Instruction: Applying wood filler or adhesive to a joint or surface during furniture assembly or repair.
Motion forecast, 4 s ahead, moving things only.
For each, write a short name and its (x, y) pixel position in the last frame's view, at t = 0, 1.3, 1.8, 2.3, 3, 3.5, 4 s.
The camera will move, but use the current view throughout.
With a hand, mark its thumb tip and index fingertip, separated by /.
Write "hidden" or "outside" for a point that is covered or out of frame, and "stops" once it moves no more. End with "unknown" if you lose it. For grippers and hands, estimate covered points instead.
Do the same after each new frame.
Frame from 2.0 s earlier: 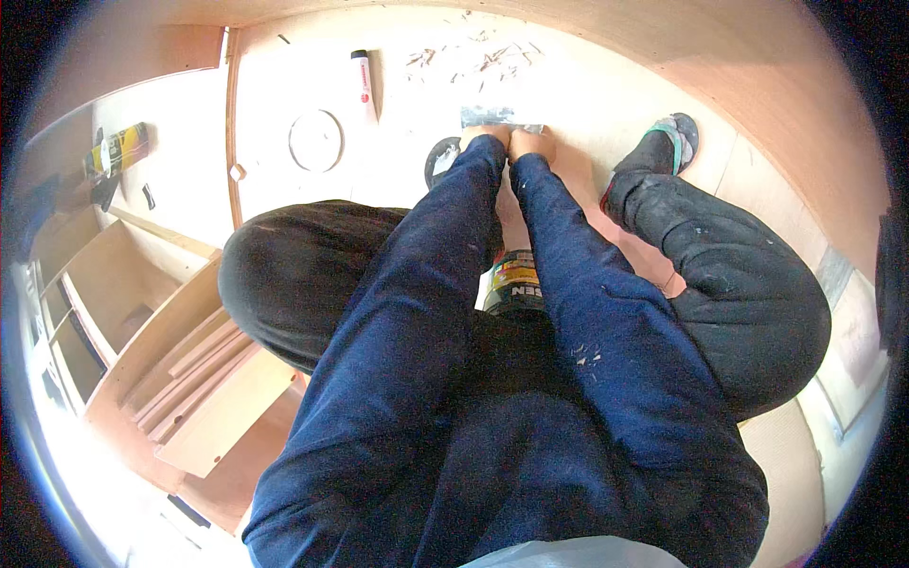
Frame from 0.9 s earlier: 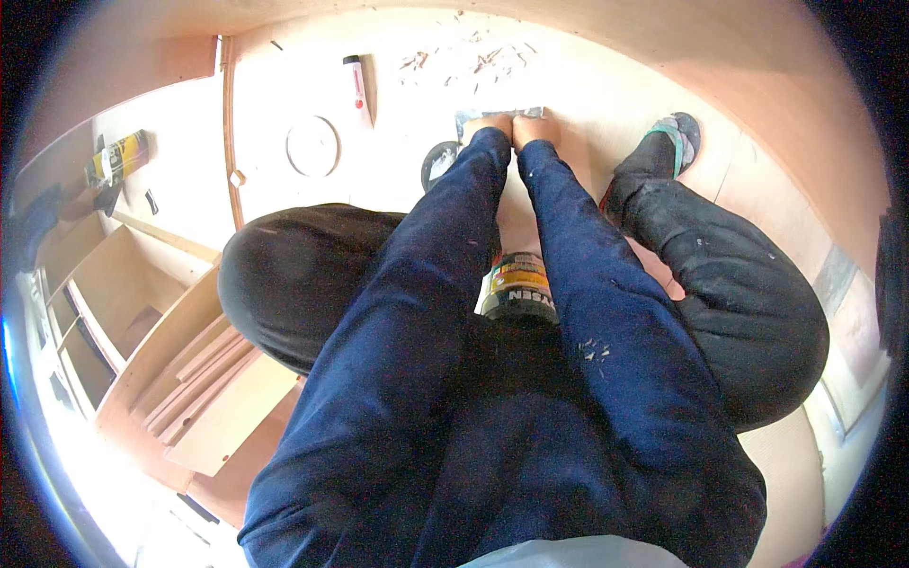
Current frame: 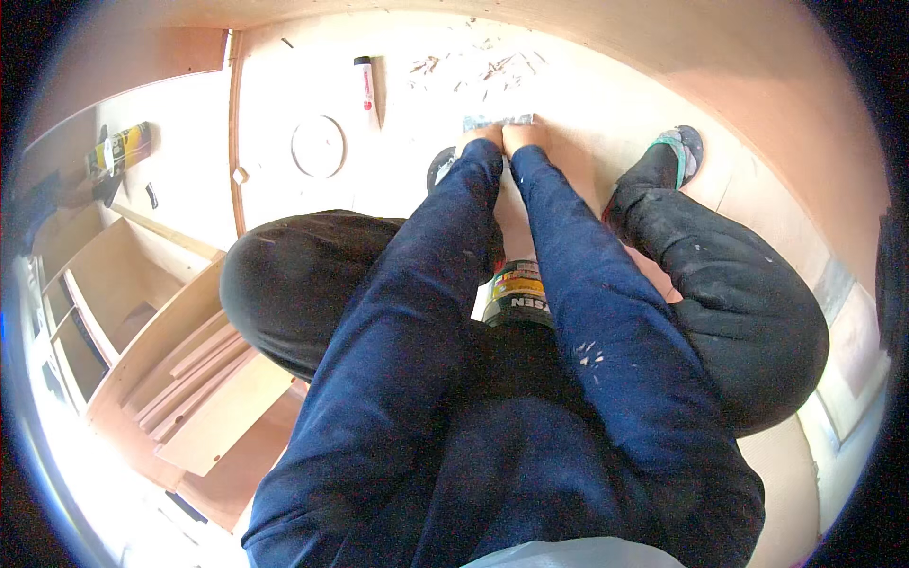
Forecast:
dark metal scraper blade: (480, 124) (460, 127) (503, 144) (488, 136) (481, 133) (473, 127) (479, 126)
light gray metal scraper blade: (513, 121) (499, 124) (495, 124) (494, 124) (493, 124) (495, 123) (505, 124)
left hand: (499, 132)/(496, 129) (470, 132)/(461, 136) (491, 144)/(481, 148) (487, 140)/(477, 144) (480, 141)/(471, 150) (481, 134)/(470, 144) (493, 125)/(480, 138)
right hand: (512, 121)/(518, 119) (472, 126)/(487, 130) (506, 146)/(511, 143) (502, 134)/(513, 135) (494, 136)/(504, 135) (489, 130)/(500, 130) (507, 131)/(516, 131)

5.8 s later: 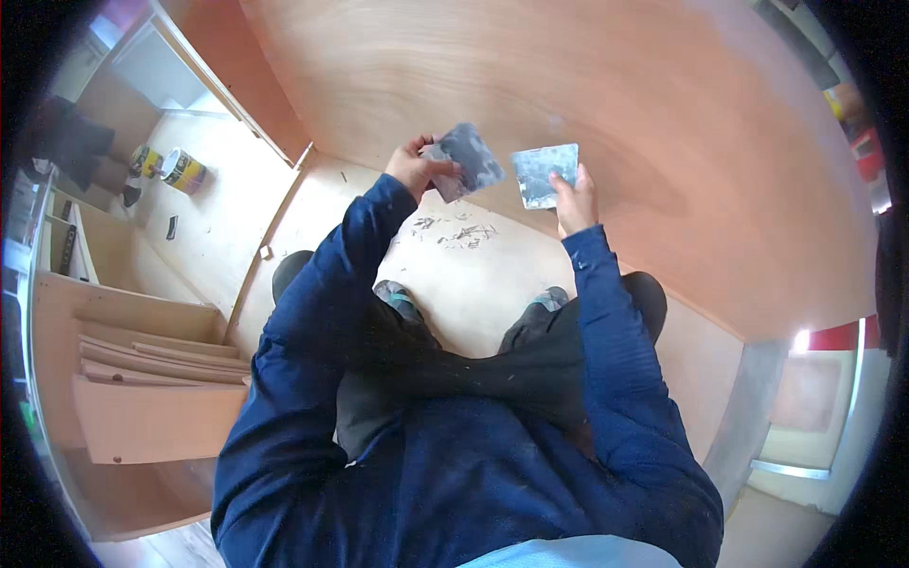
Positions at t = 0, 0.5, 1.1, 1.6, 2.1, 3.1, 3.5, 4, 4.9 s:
dark metal scraper blade: (463, 160) (456, 177) (458, 191) (449, 194) (404, 167) (498, 199) (528, 177) (527, 172) (487, 174)
light gray metal scraper blade: (545, 175) (517, 183) (485, 234) (478, 212) (490, 201) (455, 180) (464, 208) (480, 200) (513, 192)
left hand: (453, 159)/(448, 144) (458, 175)/(444, 169) (463, 190)/(448, 174) (441, 181)/(433, 175) (417, 159)/(432, 174) (434, 157)/(455, 175) (449, 175)/(444, 180) (482, 195)/(479, 197) (454, 178)/(470, 165)
right hand: (550, 171)/(556, 158) (518, 181)/(526, 173) (486, 218)/(485, 205) (493, 229)/(486, 214) (501, 190)/(507, 182) (514, 192)/(510, 191) (544, 174)/(547, 172) (538, 181)/(546, 174) (521, 191)/(500, 180)

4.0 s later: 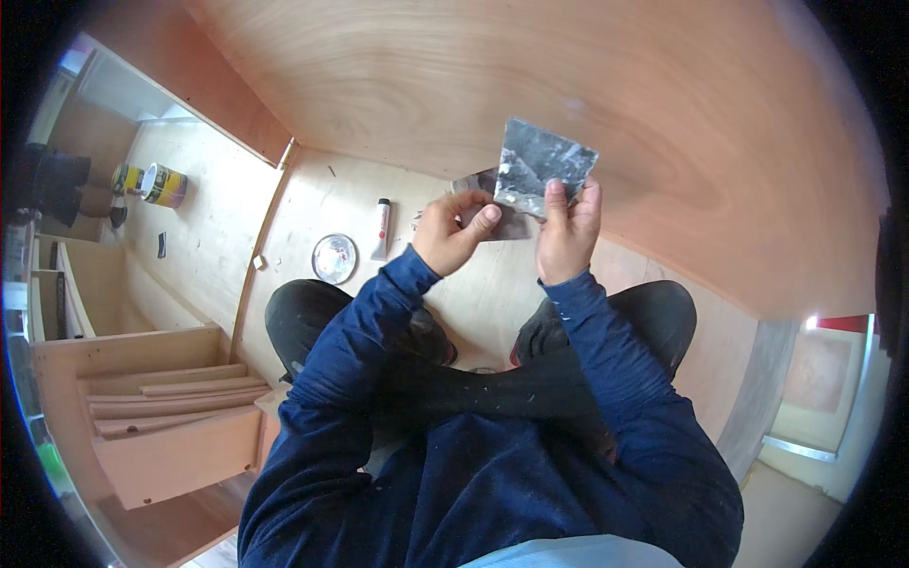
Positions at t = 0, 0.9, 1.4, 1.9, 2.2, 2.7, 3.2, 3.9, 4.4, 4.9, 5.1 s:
dark metal scraper blade: (543, 169) (498, 178) (429, 156) (451, 176) (447, 185) (442, 194) (464, 206) (461, 200) (450, 190) (460, 196) (472, 210)
light gray metal scraper blade: (490, 207) (528, 195) (545, 171) (498, 212) (496, 193) (489, 201) (509, 231) (503, 220) (500, 211) (520, 190) (524, 195)
left hand: (492, 204)/(488, 201) (458, 187)/(475, 167) (403, 170)/(404, 155) (419, 161)/(434, 162) (463, 189)/(455, 168) (455, 194)/(454, 176) (478, 213)/(481, 193) (474, 207)/(472, 185) (470, 200)/(462, 174) (476, 195)/(470, 186) (488, 209)/(483, 201)
right hand: (556, 181)/(565, 170) (538, 196)/(511, 179) (593, 167)/(572, 165) (518, 213)/(516, 187) (565, 175)/(542, 169) (635, 176)/(599, 170) (607, 201)/(586, 199) (542, 213)/(549, 186) (541, 218)/(544, 183) (540, 190)/(548, 168) (527, 192)/(544, 170)

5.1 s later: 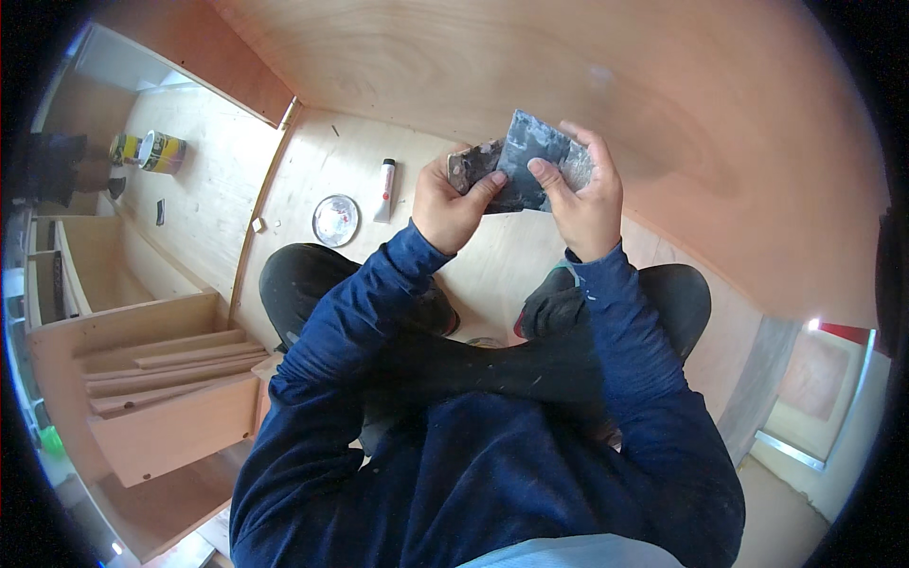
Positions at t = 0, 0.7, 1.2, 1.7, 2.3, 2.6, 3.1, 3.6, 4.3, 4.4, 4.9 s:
dark metal scraper blade: (483, 173) (482, 195) (481, 200) (476, 175) (479, 212) (474, 183) (454, 149) (431, 134) (498, 164) (498, 164) (473, 203)
light gray metal scraper blade: (541, 160) (536, 182) (532, 183) (532, 172) (521, 192) (528, 176) (538, 163) (523, 199) (499, 214) (502, 214) (543, 155)
left hand: (500, 173)/(496, 164) (502, 191)/(503, 175) (497, 195)/(494, 187) (499, 181)/(497, 172) (488, 201)/(477, 199) (499, 183)/(492, 179) (456, 138)/(459, 136) (422, 116)/(427, 120) (475, 152)/(470, 173) (482, 158)/(474, 178) (469, 159)/(466, 175)
right hand: (544, 157)/(564, 136) (530, 171)/(549, 162) (526, 174)/(544, 166) (527, 165)/(550, 160) (518, 178)/(537, 171) (522, 167)/(543, 161) (547, 156)/(558, 146) (538, 190)/(540, 169) (507, 206)/(510, 190) (511, 199)/(516, 185) (563, 157)/(577, 130)

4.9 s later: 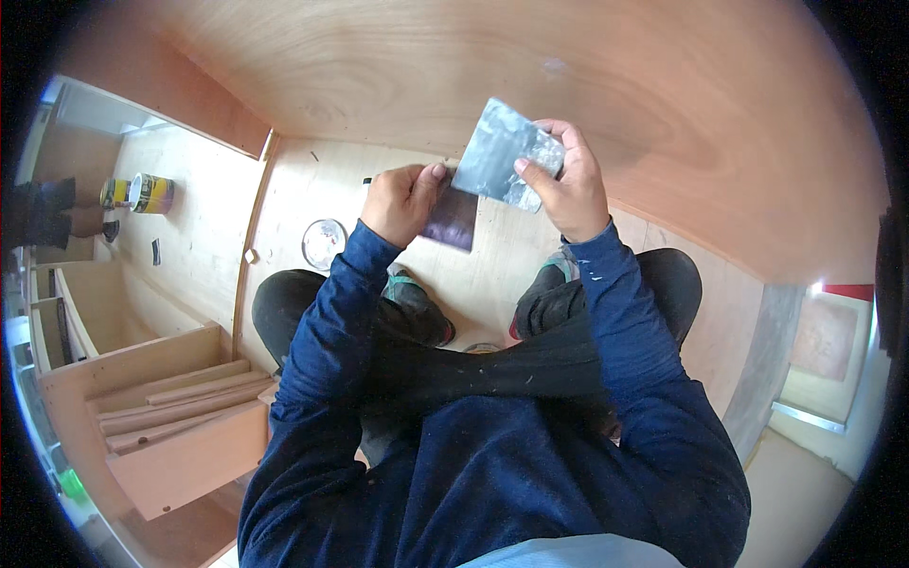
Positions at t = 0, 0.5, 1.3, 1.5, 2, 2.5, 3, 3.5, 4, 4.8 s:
dark metal scraper blade: (446, 213) (473, 212) (374, 135) (417, 148) (343, 122) (295, 115) (299, 134) (341, 141) (326, 148) (333, 130)
light gray metal scraper blade: (507, 156) (502, 144) (541, 109) (531, 119) (347, 85) (285, 87) (299, 109) (348, 96) (336, 115) (317, 105)
round metal can lid: (324, 244) (324, 244) (324, 244) (324, 244) (348, 242) (359, 241) (366, 241) (645, 240) (660, 335) hidden
left hand: (436, 171)/(436, 186) (458, 167)/(463, 186) (339, 99)/(354, 102) (394, 97)/(403, 119) (318, 73)/(325, 74) (293, 82)/(298, 84) (287, 82)/(287, 90) (334, 97)/(325, 93) (328, 111)/(323, 105) (278, 84)/(281, 81)
right hand: (526, 156)/(538, 127) (524, 148)/(532, 128) (553, 114)/(564, 105) (541, 112)/(550, 96) (421, 209)/(423, 206) (368, 249)/(374, 247) (389, 236)/(398, 235) (668, 232)/(675, 233) (657, 351)/(649, 354) (526, 238)/(525, 234)

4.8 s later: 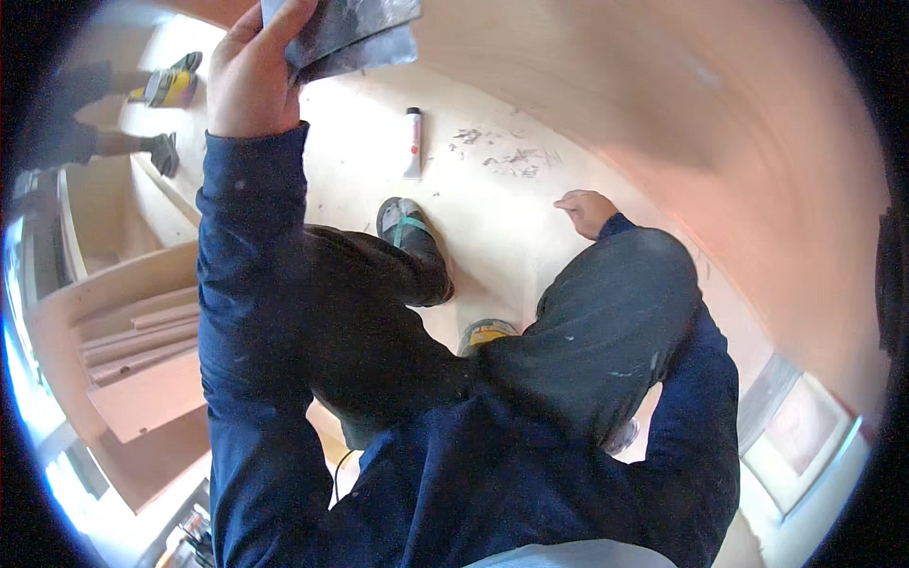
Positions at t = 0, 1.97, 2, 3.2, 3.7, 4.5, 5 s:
dark metal scraper blade: (362, 51) (595, 116) (604, 123) (634, 165) (616, 154) (589, 144) (602, 151)
light gray metal scraper blade: (348, 17) (625, 94) (636, 102) (649, 163) (636, 149) (611, 138) (625, 145)
white tube with black cap: (412, 142) (783, 352) (796, 367) (758, 366) (621, 330) (600, 423) (693, 445)
open red and white can: (621, 435) (621, 435) (621, 435) (621, 435) (621, 435) (598, 463) (607, 480)
left hand: outside (623, 89)/(611, 70) (636, 96)/(625, 77) (649, 156)/(649, 138) (636, 140)/(634, 121) (608, 132)/(606, 114) (624, 137)/(633, 118)
right hand: (561, 213)/(561, 208) (760, 327)/(765, 326) (776, 339)/(782, 340) (744, 337)/(744, 342) (612, 305)/(615, 308) (607, 411)/(606, 411) (686, 427)/(687, 428)

